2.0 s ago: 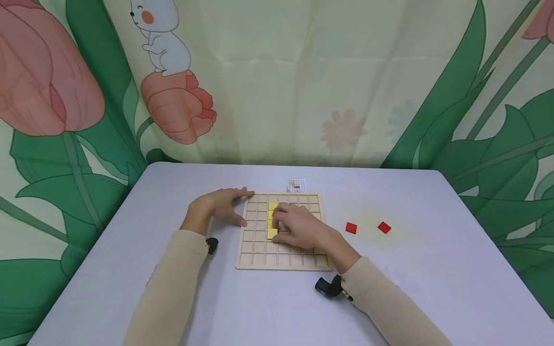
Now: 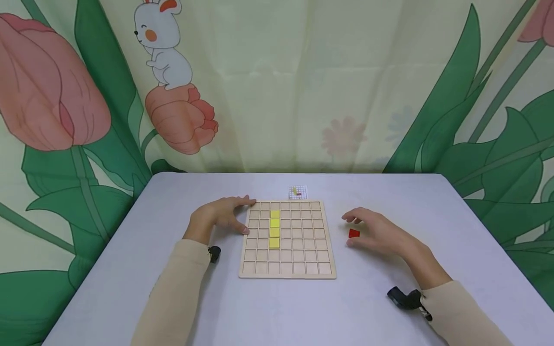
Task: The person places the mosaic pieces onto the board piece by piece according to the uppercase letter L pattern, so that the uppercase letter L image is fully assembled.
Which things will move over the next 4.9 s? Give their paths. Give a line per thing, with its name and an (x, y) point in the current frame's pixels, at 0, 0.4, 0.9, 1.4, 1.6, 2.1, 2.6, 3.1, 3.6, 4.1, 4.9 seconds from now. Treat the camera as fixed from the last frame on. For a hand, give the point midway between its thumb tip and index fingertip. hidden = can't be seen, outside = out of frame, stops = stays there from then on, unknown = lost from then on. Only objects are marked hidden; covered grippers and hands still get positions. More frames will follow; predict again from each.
red square mosaic tile: (354, 234) (354, 234) (354, 234) (350, 232) (346, 232) (331, 227) (313, 226) (298, 231) (288, 236) (286, 242) (285, 242)
right hand: (349, 231) (357, 234) (356, 234) (353, 230) (349, 226) (336, 224) (319, 224) (302, 229) (290, 235) (286, 241) (294, 239)

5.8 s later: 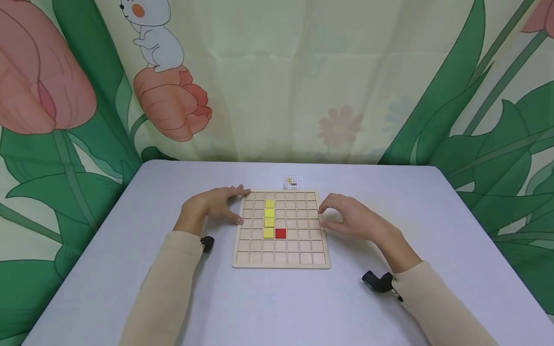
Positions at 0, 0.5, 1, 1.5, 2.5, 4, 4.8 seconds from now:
red square mosaic tile: (381, 225) (381, 225) (381, 225) (381, 225) (381, 224) (344, 211) (319, 215)
right hand: (324, 221) (339, 221) (356, 221) (367, 221) (383, 227) (347, 214) (322, 215)

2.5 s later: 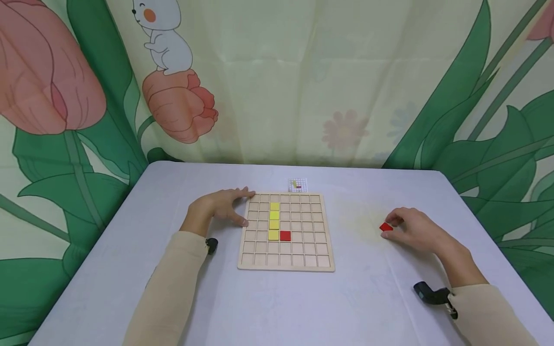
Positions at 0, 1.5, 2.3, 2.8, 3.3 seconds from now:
red square mosaic tile: (386, 228) (349, 214) (325, 217) (310, 224) (302, 232)
right hand: (388, 231) (352, 217) (327, 218) (312, 224) (302, 233)

